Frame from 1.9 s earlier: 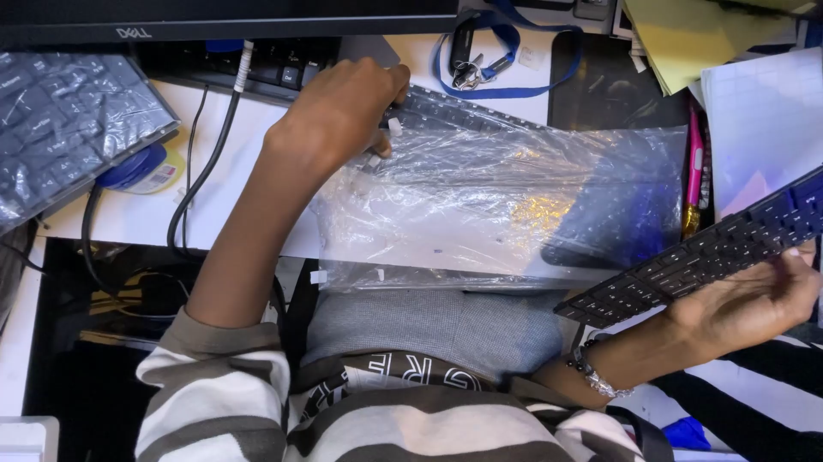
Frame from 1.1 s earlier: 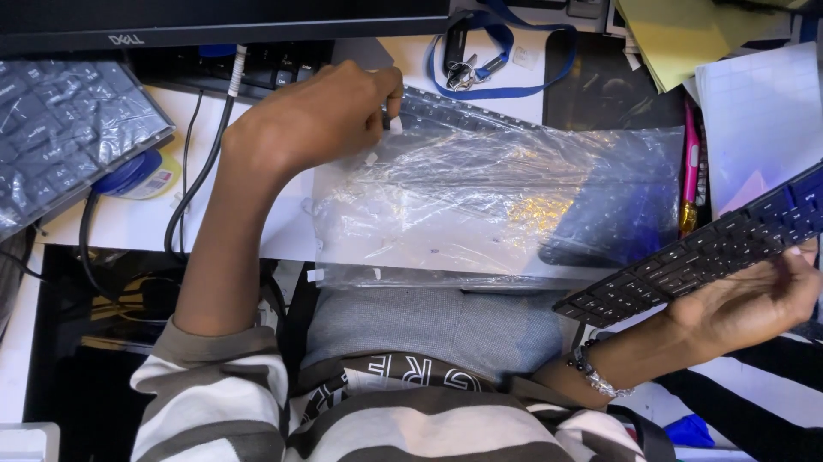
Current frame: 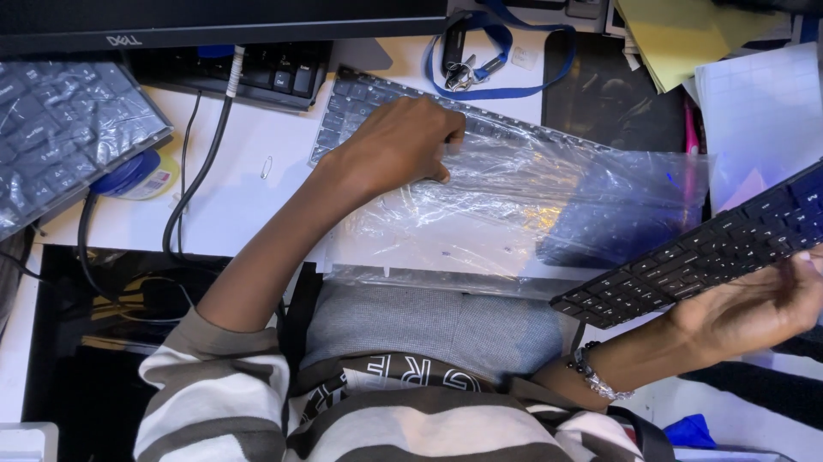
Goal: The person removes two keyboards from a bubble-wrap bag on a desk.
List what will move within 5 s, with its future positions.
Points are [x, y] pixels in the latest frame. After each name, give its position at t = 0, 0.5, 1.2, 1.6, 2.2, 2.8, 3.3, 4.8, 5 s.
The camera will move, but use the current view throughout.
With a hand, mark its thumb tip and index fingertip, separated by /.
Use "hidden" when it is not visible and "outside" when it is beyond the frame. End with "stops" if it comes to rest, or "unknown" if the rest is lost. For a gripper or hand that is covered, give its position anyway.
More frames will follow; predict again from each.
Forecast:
black laptop keyboard with silver back: [724, 244] [690, 198] [586, 164] [556, 200] [558, 205] [555, 220] [635, 256] hidden hidden
clear plastic bag: [514, 216] [502, 215] [471, 226] [453, 228] [454, 225] [521, 152] [526, 178] [516, 247] [504, 261]
left hand: [439, 184]/[446, 150] [465, 186]/[492, 133] [477, 145]/[522, 103] [480, 146]/[509, 120] [478, 150]/[511, 120] [463, 144]/[517, 124] [493, 190]/[495, 178] [507, 228]/[524, 247] [514, 247]/[524, 260]
right hand: [808, 258]/[814, 270] [758, 243]/[772, 224] [623, 223]/[632, 209] [603, 219]/[613, 196] [641, 198]/[626, 199] [642, 233]/[629, 245] [739, 300]/[726, 303] unknown

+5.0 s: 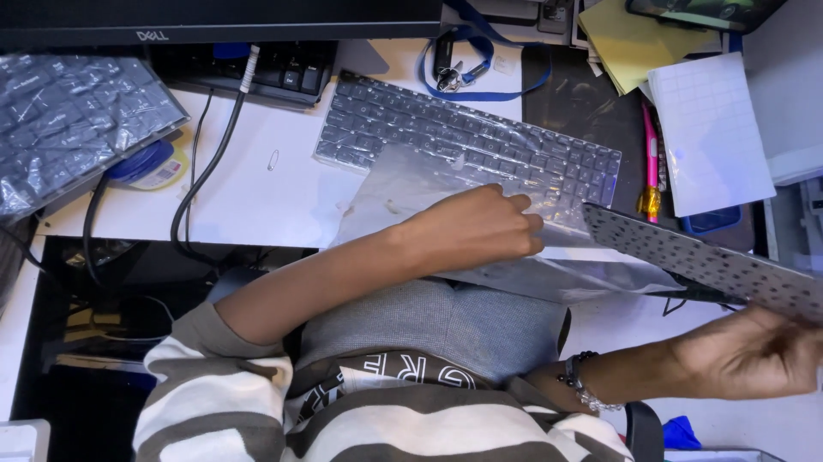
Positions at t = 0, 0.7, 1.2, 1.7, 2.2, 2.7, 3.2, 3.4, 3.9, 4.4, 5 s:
black laptop keyboard with silver back: hidden [701, 250] [697, 255] [681, 255] [686, 262] [598, 217] [564, 224] [562, 225] [554, 233] [541, 252] [531, 261]
clear plastic bag: [495, 244] [482, 247] [478, 245] [470, 248] [471, 240] [490, 269] [483, 272] [483, 272] [507, 262] [522, 264] [554, 267]
left hand: [503, 231]/[513, 242] [504, 248]/[517, 260] [492, 237]/[505, 253] [490, 231]/[473, 259] [496, 234]/[497, 253] [494, 234]/[496, 255] [411, 213]/[417, 237] [402, 210]/[408, 230] [473, 228]/[448, 210] [515, 238]/[487, 215] [529, 209]/[496, 249]

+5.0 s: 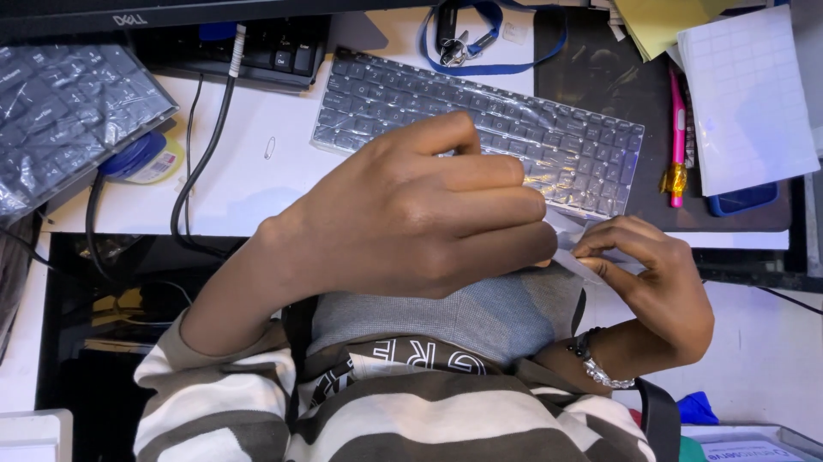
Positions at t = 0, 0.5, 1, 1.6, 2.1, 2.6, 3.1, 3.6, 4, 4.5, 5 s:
black laptop keyboard with silver back: [539, 242] [526, 254] [473, 226] [476, 218] [495, 197] [540, 184] [547, 188] [543, 182] stops
clear plastic bag: [562, 250] [558, 228] [510, 206] [500, 188] [510, 170] [546, 164] [549, 165] [547, 162] [546, 160] [540, 159] [547, 159]
left hand: [529, 193]/[493, 236] [532, 192]/[495, 228] [519, 146]/[481, 138] [485, 82]/[448, 79] unknown
right hand: [579, 260]/[578, 255] [646, 252]/[646, 243] [672, 260]/[690, 251] [680, 239]/[687, 243] [721, 187]/[724, 192] [742, 145]/[738, 164] [759, 164]/[773, 153] [425, 238]/[434, 160] [402, 229]/[412, 156] [402, 228]/[399, 160] [402, 229]/[398, 162]

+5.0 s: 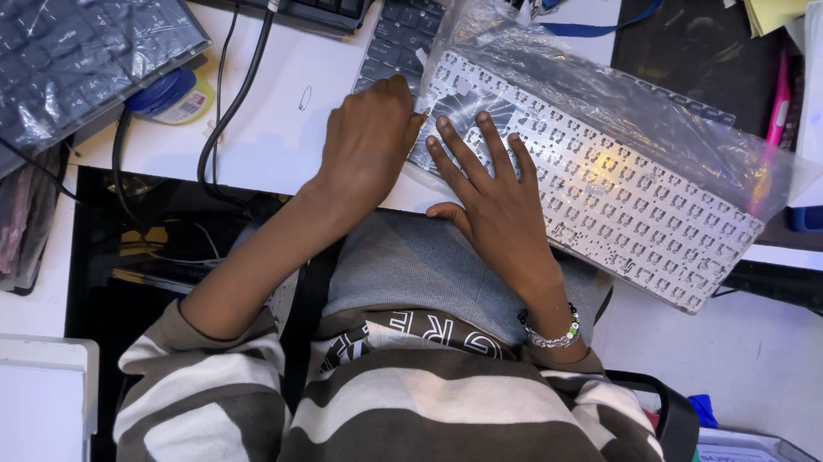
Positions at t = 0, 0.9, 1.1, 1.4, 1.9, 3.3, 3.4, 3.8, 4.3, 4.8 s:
clear plastic bag: [594, 154] [593, 154] [594, 154] [593, 154] [591, 155] [609, 157] stops
left hand: [418, 118]/[399, 111] [422, 153]/[429, 128] [415, 158]/[435, 127] [424, 164]/[441, 131] [436, 135]/[433, 103] [424, 103]/[437, 66] [427, 105]/[438, 68] [441, 125]/[453, 74] [441, 127]/[466, 76] [440, 131]/[474, 85]
right hand: [424, 211]/[429, 140] [461, 161]/[448, 139] [459, 160]/[446, 137] [449, 131]/[447, 98] [451, 122]/[450, 109] [446, 135]/[448, 85] [447, 135]/[448, 84] [462, 126]/[463, 83] [481, 119]/[478, 87] [483, 123]/[476, 77]

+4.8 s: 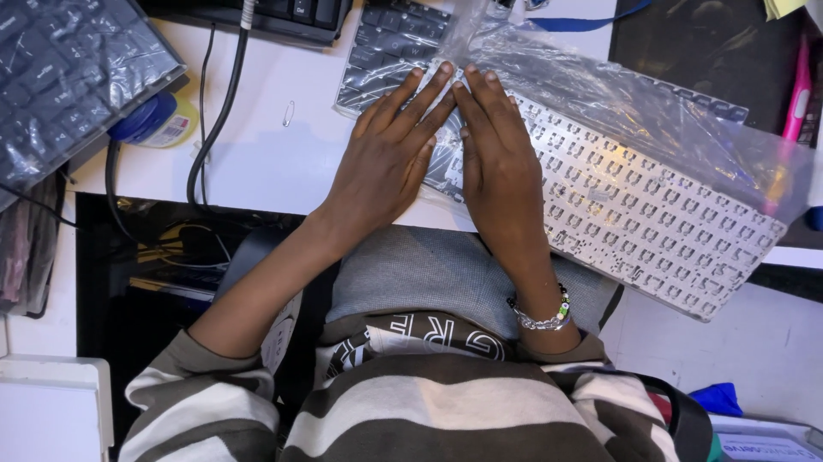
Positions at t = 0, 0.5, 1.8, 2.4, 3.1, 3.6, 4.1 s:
left hand: [425, 140]/[456, 91] [425, 139]/[455, 98] [453, 63]/[479, 32] [435, 111]/[440, 96] [419, 180]/[443, 135] stops
right hand: [468, 132]/[457, 85] [465, 144]/[438, 96] [467, 133]/[444, 98] [470, 137]/[448, 96] [465, 142]/[450, 93] outside [811, 105]/outside

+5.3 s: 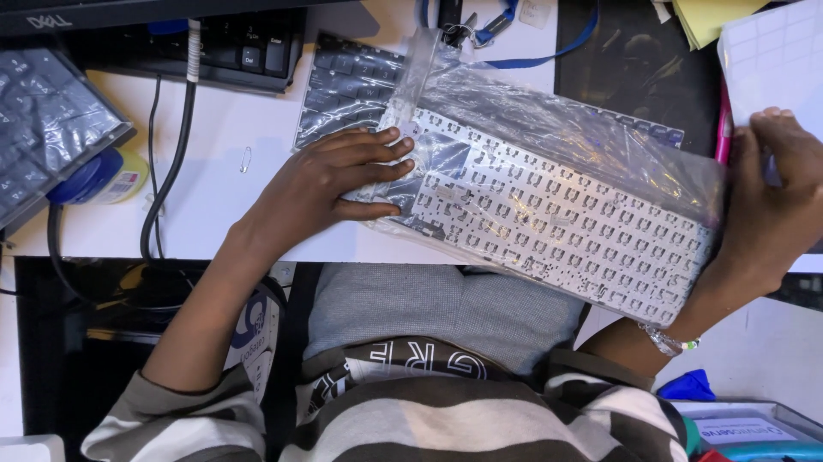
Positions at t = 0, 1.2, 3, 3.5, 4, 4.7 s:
clear plastic bag: [556, 186] [555, 185] [542, 193] [543, 196] [524, 203] [503, 198]
white sheet of sticker labels: [778, 83] [775, 84] hidden [641, 165] [641, 165] hidden
small white sticker: hidden hidden hidden hidden [536, 230] [374, 210]
left hand: [395, 214]/[411, 169] [397, 211]/[409, 170] [393, 217]/[404, 179] [399, 202]/[415, 158] [390, 209]/[388, 190] [391, 234]/[377, 189]

